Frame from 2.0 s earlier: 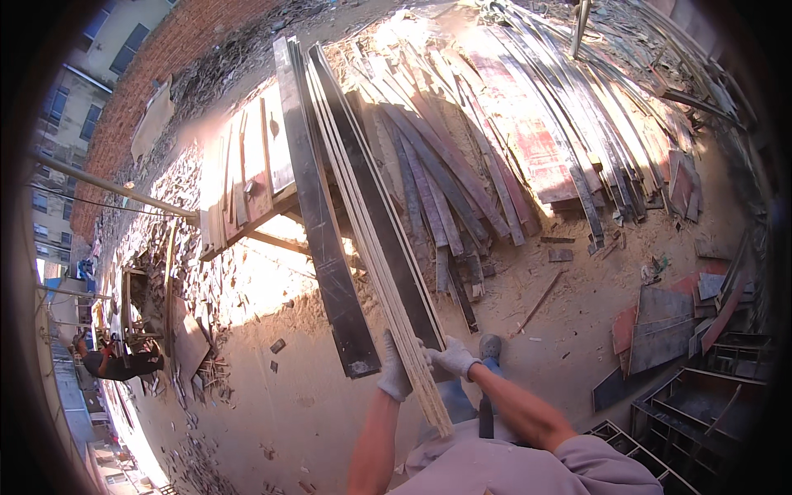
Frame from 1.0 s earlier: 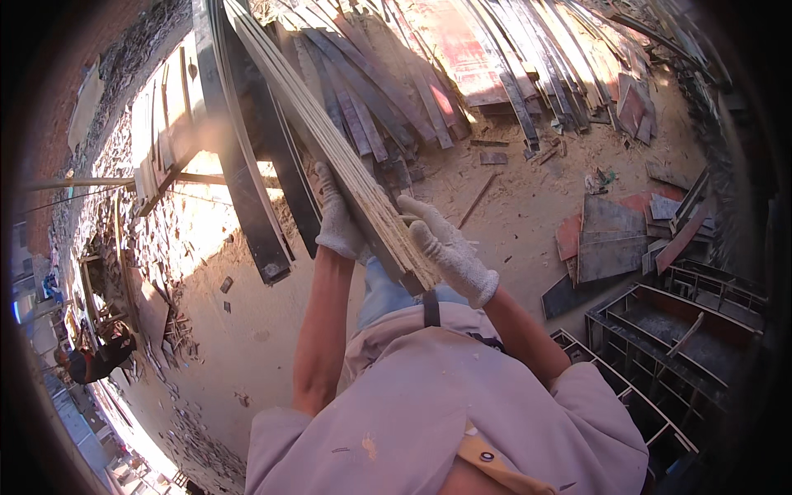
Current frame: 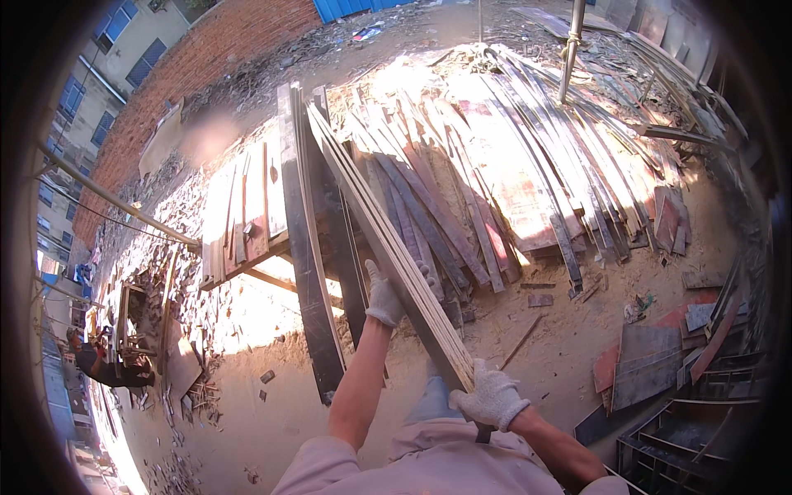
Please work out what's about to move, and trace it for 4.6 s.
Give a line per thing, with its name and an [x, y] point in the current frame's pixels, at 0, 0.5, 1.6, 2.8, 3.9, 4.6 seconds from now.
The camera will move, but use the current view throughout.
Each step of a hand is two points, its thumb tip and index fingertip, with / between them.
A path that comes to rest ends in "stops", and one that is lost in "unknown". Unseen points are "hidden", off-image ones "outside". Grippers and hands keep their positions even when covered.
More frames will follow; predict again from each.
bundle of long black plywood strips: [386, 247] [403, 234] [711, 172] [747, 210] [738, 159] [710, 141]
left hand: [366, 263]/[415, 260] [385, 244]/[423, 250] [709, 194]/[701, 203] [727, 216]/[721, 202] [720, 150]/[722, 140] [709, 137]/[708, 133]
right hand: [454, 394]/[475, 370] [502, 436]/[524, 403] [715, 261]/[714, 248] [748, 205]/[751, 217] [746, 163]/[746, 157] [737, 155]/[734, 145]

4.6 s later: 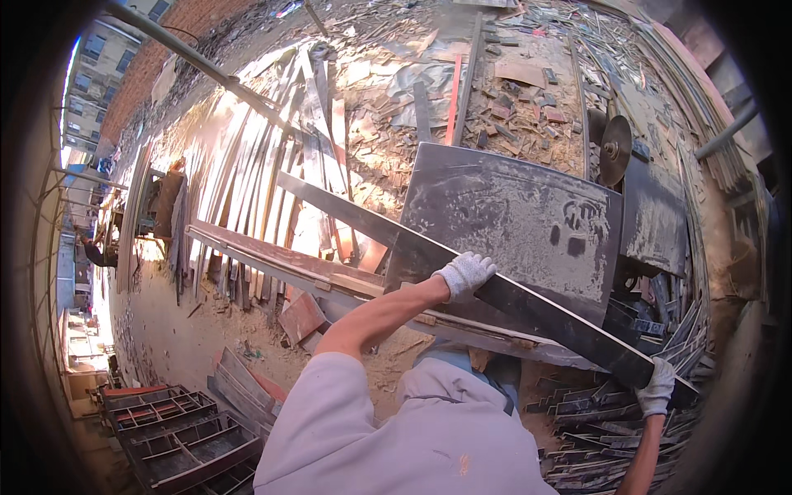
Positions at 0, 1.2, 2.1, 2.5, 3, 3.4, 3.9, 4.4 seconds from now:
bundle of long black plywood strips: [495, 291] [470, 281] [519, 278] [523, 281] [512, 290] [516, 303] [498, 287] [454, 266]
left hand: [478, 284]/[487, 271] [477, 285]/[488, 271] [489, 292]/[515, 262] [488, 287]/[513, 259] [484, 300]/[507, 272] [483, 309]/[505, 284] [503, 305]/[518, 282] [447, 284]/[467, 249]
right hand: [638, 384]/[655, 359] [659, 307]/[666, 313] [540, 288]/[543, 268] [557, 293]/[561, 275] [556, 313]/[558, 296] [569, 335]/[572, 316] [604, 348]/[614, 307] [609, 334]/[615, 304]

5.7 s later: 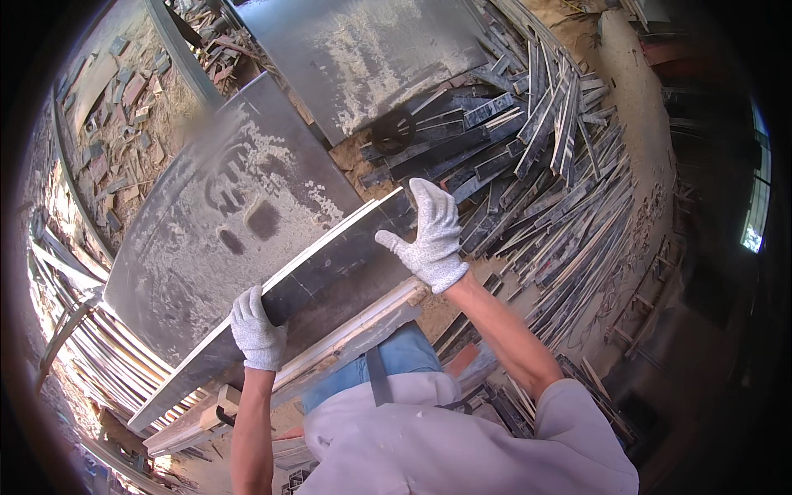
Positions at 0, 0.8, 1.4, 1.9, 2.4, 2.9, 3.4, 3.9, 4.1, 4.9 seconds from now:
bundle of long black plywood strips: [266, 309] [280, 297] [277, 294] [268, 306] [237, 329] [243, 343] [260, 341] [265, 332] [266, 328] [260, 324]
sliding metal saw table with fence: [235, 235] [235, 235] [235, 235] [235, 235] [235, 235] [235, 235] [235, 235] [231, 234] [229, 233] [213, 228]
left hand: [280, 319]/[258, 288] [294, 319]/[276, 279] [293, 318]/[279, 276] [295, 308]/[280, 271] [278, 309]/[248, 281] [282, 330]/[258, 304] [287, 333]/[255, 309] [295, 319]/[255, 303] [297, 320]/[256, 304] [282, 304]/[242, 293]
right hand: [380, 235]/[411, 182] [376, 237]/[394, 222] [386, 235]/[397, 219] [344, 291]/[332, 227] [339, 266]/[305, 229] [350, 280]/[313, 247] [345, 279]/[315, 255] [347, 276]/[317, 251] [349, 278]/[318, 251] [335, 270]/[306, 237]

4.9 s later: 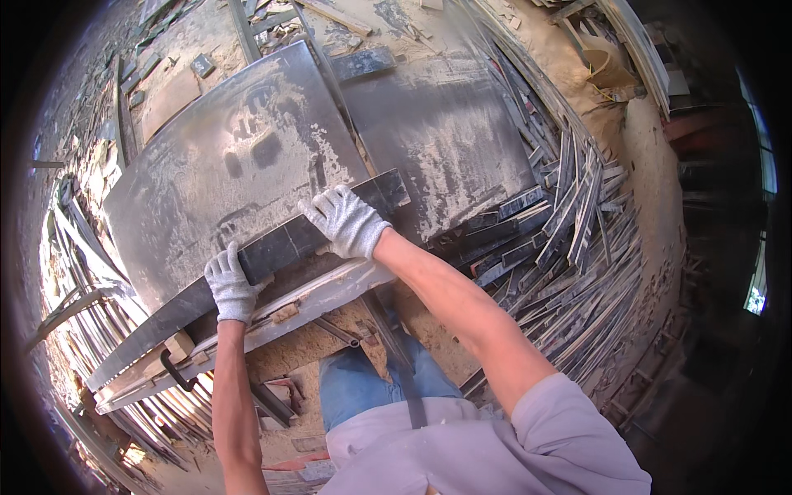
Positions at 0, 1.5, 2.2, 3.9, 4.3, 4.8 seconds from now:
bundle of long black plywood strips: [235, 275] [233, 268] [230, 261] [123, 347] hidden [366, 372]
sliding metal saw table with fence: [235, 186] [232, 170] [230, 170] [225, 214] stops
left hand: [265, 279]/[233, 241] [257, 268]/[219, 235] [262, 264]/[220, 229] [101, 399]/[121, 357] unknown
right hand: [321, 250]/[304, 200] [313, 240]/[293, 194] [314, 239]/[298, 188] [515, 349]/[519, 307] unknown

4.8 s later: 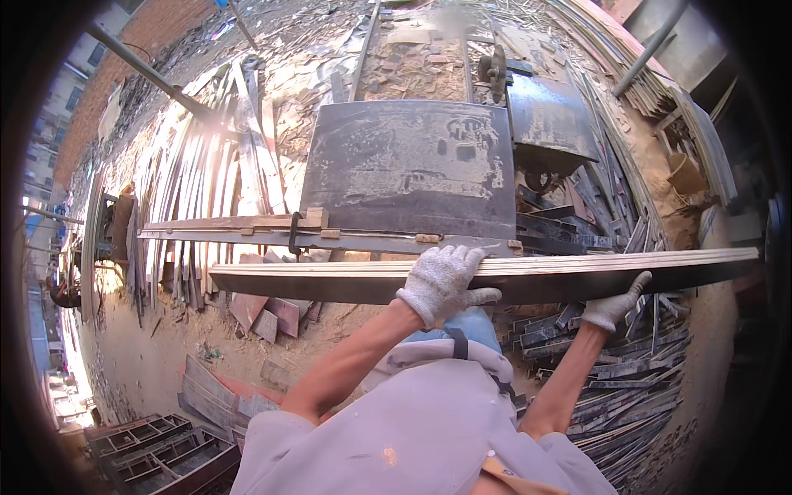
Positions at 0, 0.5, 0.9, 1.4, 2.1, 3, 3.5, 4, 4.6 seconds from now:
bundle of long black plywood strips: [495, 278] [534, 237] [528, 249] [526, 256] [526, 244] [529, 229] [526, 229] [596, 254] [579, 227]
sliding metal saw table with fence: [415, 167] [415, 167] [415, 167] [415, 167] [427, 167] [425, 156] [425, 158] [425, 147] [416, 164]
left hand: [492, 296]/[472, 258] [491, 221]/[482, 204] [471, 230]/[464, 215] [443, 248]/[447, 216] [447, 230]/[444, 214] [449, 220]/[445, 207] [448, 220]/[444, 207] [449, 214]/[443, 200] [442, 241]/[439, 219]
right hand: [646, 274]/[626, 253] [673, 241]/[667, 236] [651, 246]/[637, 240] [637, 260]/[624, 260] [627, 251]/[612, 248] [578, 239]/[577, 222] [578, 238]/[576, 218] [577, 254]/[576, 234] [577, 248]/[568, 222]

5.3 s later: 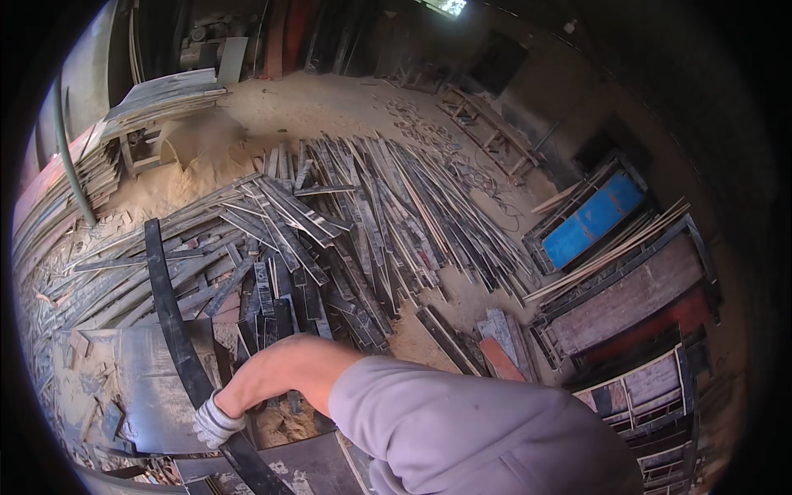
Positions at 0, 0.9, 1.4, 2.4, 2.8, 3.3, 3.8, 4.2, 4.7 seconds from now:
bundle of long black plywood strips: [204, 396] [253, 486] [284, 470] [290, 462] [268, 441] [264, 455] [266, 460] [237, 366] [304, 382]
sliding metal saw table with fence: [278, 473] [278, 473] [278, 473] [278, 473] outside outside outside outside outside
right hand: [228, 428]/[216, 437] [192, 402]/[183, 409] [250, 336]/[226, 345] [267, 379]/[247, 386] [246, 388]/[234, 386] [240, 384]/[221, 388] [239, 382]/[217, 387] [241, 377]/[225, 379] [315, 394]/[297, 397]

